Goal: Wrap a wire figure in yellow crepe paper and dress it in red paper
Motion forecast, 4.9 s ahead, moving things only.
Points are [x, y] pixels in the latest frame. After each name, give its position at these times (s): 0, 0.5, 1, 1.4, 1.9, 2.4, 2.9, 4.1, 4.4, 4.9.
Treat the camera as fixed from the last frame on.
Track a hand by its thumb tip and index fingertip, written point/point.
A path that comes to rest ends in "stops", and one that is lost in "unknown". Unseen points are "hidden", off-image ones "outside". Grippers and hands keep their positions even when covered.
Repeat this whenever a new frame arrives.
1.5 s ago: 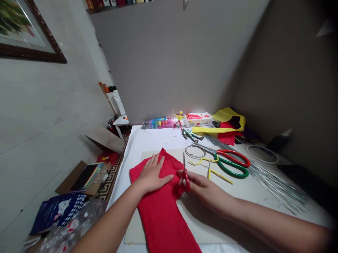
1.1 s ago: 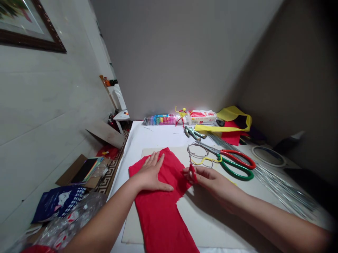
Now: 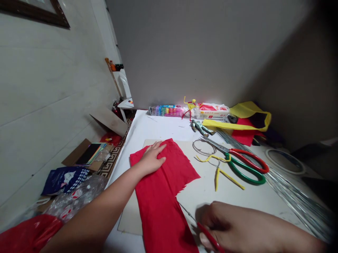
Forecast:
small red-handled scissors: [203, 229] [192, 215] [188, 204] [189, 203] [191, 204] [192, 209] [188, 216] [184, 215] [181, 212] [180, 209]
right hand: [197, 234]/[219, 249] [181, 214]/[202, 241] [179, 203]/[193, 231] [180, 202]/[194, 230] [183, 203]/[197, 230] [183, 213]/[201, 236] [177, 216]/[196, 243] [172, 216]/[190, 241] [169, 210]/[186, 238] [170, 211]/[185, 234]

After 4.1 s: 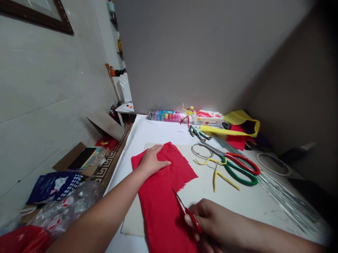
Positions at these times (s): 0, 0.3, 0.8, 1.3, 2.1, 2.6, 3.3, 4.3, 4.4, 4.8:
small red-handled scissors: [189, 213] [186, 210] [184, 207] [180, 201] [178, 196] [178, 197] [178, 197] [176, 191] stops
right hand: [178, 214]/[195, 238] [176, 207]/[191, 235] [176, 208]/[190, 231] [171, 200]/[184, 225] [172, 197]/[182, 218] [168, 197]/[183, 218] [168, 195]/[183, 219] [168, 190]/[181, 212] [167, 190]/[181, 212] [169, 192]/[182, 211]

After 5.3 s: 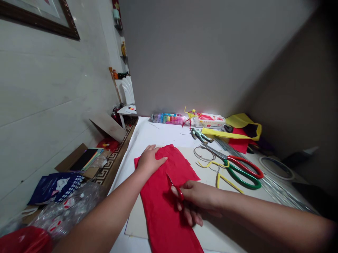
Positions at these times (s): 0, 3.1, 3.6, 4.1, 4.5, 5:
small red-handled scissors: [176, 188] [176, 163] [216, 160] [189, 170] [190, 180] [191, 195]
right hand: [170, 187]/[180, 209] [175, 166]/[158, 171] [215, 161]/[195, 162] [183, 174]/[180, 177] [186, 187]/[189, 195] [188, 204]/[197, 215]

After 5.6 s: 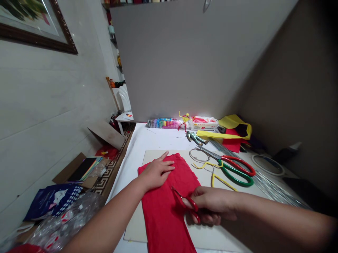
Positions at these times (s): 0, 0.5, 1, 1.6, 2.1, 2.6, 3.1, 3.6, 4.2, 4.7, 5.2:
small red-handled scissors: [187, 202] [187, 203] [187, 203] [179, 198] [179, 199] [176, 195] [179, 198] [175, 193] [173, 188] [174, 185] [175, 190]
left hand: [169, 172]/[177, 169] [169, 173]/[177, 170] [169, 173]/[177, 169] [170, 173]/[176, 168] [170, 172]/[175, 167] [167, 169]/[175, 166] [167, 169]/[174, 164] [166, 169]/[173, 163] [163, 167]/[173, 163] [159, 168]/[172, 162] [163, 165]/[170, 160]
right hand: [180, 200]/[196, 223] [182, 208]/[195, 224] [180, 203]/[196, 224] [171, 196]/[185, 217] [170, 195]/[184, 217] [170, 191]/[181, 214] [170, 195]/[183, 218] [168, 192]/[180, 209] [167, 187]/[176, 203] [168, 181]/[176, 201] [169, 186]/[181, 208]

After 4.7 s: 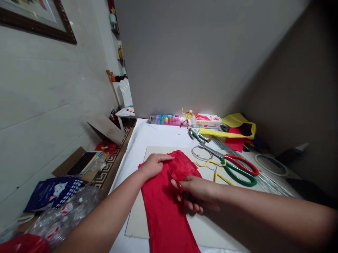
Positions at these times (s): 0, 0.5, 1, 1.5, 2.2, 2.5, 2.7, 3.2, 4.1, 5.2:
small red-handled scissors: [177, 183] [179, 188] [177, 186] [175, 181] [174, 178] [173, 178] [174, 178] [173, 178] [171, 176] [166, 169]
left hand: [162, 164]/[175, 159] [165, 162]/[173, 157] [165, 162]/[173, 158] [164, 162]/[173, 158] [161, 162]/[172, 156] [163, 159]/[170, 153] [163, 159]/[169, 152] [159, 159]/[163, 150] [161, 158]/[161, 144] [158, 147]/[158, 144]
right hand: [171, 178]/[179, 199] [172, 183]/[184, 206] [170, 182]/[180, 203] [169, 180]/[178, 195] [168, 175]/[176, 193] [168, 175]/[175, 192] [168, 175]/[176, 192] [167, 176]/[176, 192] [165, 174]/[174, 187] [161, 167]/[169, 180]

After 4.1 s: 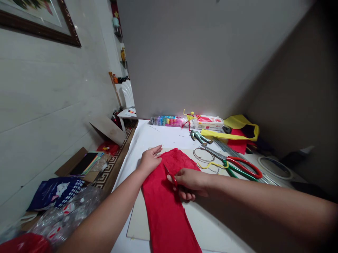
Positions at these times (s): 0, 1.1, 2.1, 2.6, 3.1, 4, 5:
small red-handled scissors: [172, 177] [168, 170] [167, 168] [164, 165] [164, 163] [183, 164] [182, 164]
long red crepe paper sheet: [165, 207] [166, 206] [165, 206] [165, 206] [165, 205] [164, 208] [179, 209]
left hand: [162, 159]/[162, 145] [160, 148]/[159, 145] [158, 158]/[149, 138] [157, 157]/[144, 138] [158, 156]/[143, 138] [158, 157]/[155, 146] [157, 154]/[151, 147]
right hand: [167, 175]/[175, 188] [162, 168]/[170, 181] [161, 166]/[171, 180] [160, 164]/[164, 176] [159, 165]/[163, 173] [186, 167]/[191, 167] [191, 206]/[188, 203]

